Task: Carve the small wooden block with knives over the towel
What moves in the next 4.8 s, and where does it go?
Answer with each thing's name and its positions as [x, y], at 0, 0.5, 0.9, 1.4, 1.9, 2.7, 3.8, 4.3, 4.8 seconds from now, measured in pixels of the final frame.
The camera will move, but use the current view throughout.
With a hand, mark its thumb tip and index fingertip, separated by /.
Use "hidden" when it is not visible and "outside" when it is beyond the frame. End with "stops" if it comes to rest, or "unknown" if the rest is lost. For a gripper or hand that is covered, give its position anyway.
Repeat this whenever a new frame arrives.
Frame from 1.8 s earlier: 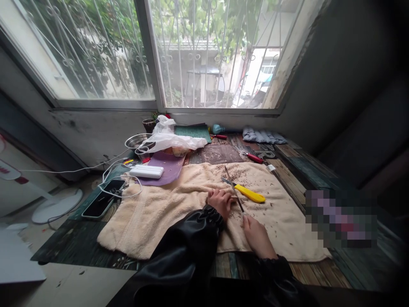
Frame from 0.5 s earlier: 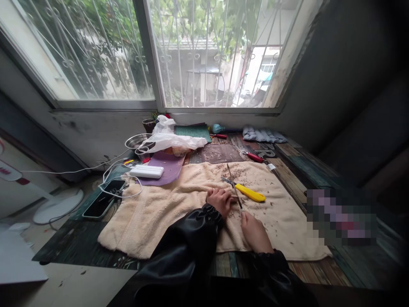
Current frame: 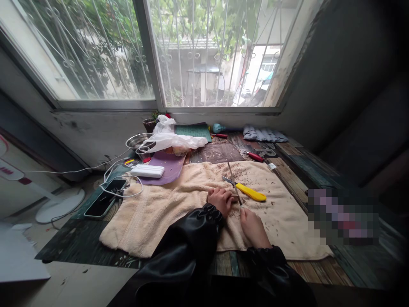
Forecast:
small wooden block: [233, 199] [231, 198] [232, 197] [222, 198] [232, 197] [232, 198] [233, 193] [232, 196] [229, 194]
long thin saw knife with pale handle: [237, 194] [239, 200] [238, 200] [240, 200] [239, 200] [242, 205] [244, 198] [269, 190] [244, 203]
left hand: [233, 198]/[232, 197] [231, 196]/[231, 195] [232, 197]/[231, 195] [194, 176]/[205, 179] [232, 197]/[232, 194] [231, 199]/[232, 197] [233, 200]/[234, 194] [231, 204]/[231, 194] [225, 198]/[228, 192]
right hand: [242, 210]/[240, 215] [245, 220]/[242, 226] [244, 218]/[242, 227] [247, 220]/[244, 229] [246, 220]/[243, 229] [251, 223]/[249, 233] [252, 221]/[251, 222] [271, 219]/[266, 225] [253, 224]/[249, 233]

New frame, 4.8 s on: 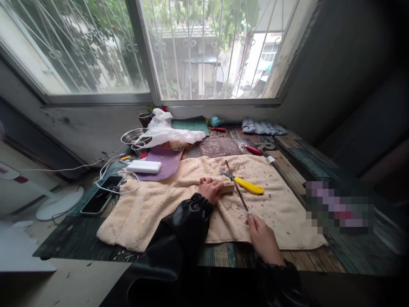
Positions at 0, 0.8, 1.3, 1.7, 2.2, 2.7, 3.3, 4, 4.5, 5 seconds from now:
long thin saw knife with pale handle: [241, 196] [240, 196] [239, 195] [240, 196] [240, 196] [240, 197] [240, 199] [240, 200] [238, 194] [236, 188]
left hand: [222, 192]/[225, 186] [222, 192]/[225, 187] [221, 192]/[225, 187] [222, 192]/[225, 187] [221, 192]/[225, 188] [228, 192]/[227, 190] stops
right hand: [250, 217]/[246, 225] [248, 217]/[245, 223] [248, 217]/[245, 223] [248, 218]/[245, 222] [249, 218]/[245, 221] [249, 218]/[246, 222] [250, 218]/[247, 223] [249, 222]/[246, 229] [245, 210]/[243, 216] [241, 201]/[240, 208]

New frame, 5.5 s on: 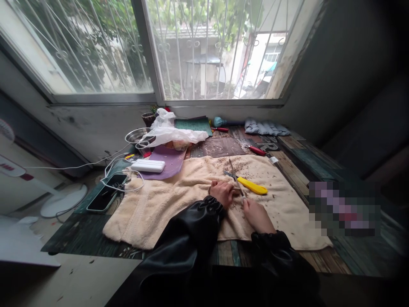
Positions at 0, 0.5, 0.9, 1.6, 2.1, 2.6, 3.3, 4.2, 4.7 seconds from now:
left hand: [234, 191]/[234, 191] [234, 193]/[234, 191] [234, 193]/[242, 182] [235, 194]/[241, 186] [234, 193]/[232, 190] [232, 194]/[228, 193] [233, 191]/[229, 191] stops

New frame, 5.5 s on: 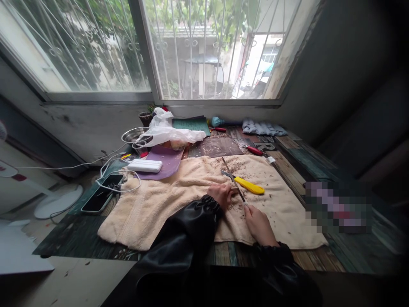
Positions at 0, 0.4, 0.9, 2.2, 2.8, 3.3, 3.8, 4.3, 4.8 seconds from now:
yellow utility knife: [249, 186] [249, 186] [249, 186] [248, 185] [263, 173] [269, 171] stops
right hand: [245, 206]/[243, 213] [246, 203]/[245, 211] [248, 207]/[247, 217] [256, 189]/[256, 185] [268, 180]/[271, 175] [260, 201]/[259, 200] [250, 213]/[248, 213] [254, 213]/[251, 218] [256, 214]/[254, 212]

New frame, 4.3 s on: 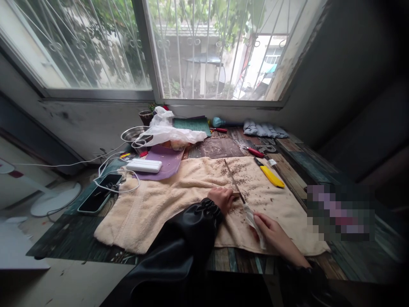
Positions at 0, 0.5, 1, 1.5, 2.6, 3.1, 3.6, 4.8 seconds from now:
right hand: [255, 217]/[251, 222] [257, 218]/[255, 216] [248, 217]/[248, 220] [250, 213]/[248, 218] [251, 216]/[249, 223] [251, 214]/[248, 221] [249, 211]/[247, 218] [251, 215]/[249, 222]

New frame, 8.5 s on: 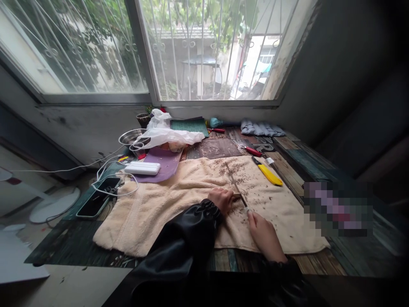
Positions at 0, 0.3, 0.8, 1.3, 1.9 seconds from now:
right hand: [249, 215]/[247, 222] [249, 216]/[247, 223] [246, 208]/[244, 216] [255, 224]/[253, 231] [251, 220]/[249, 226]

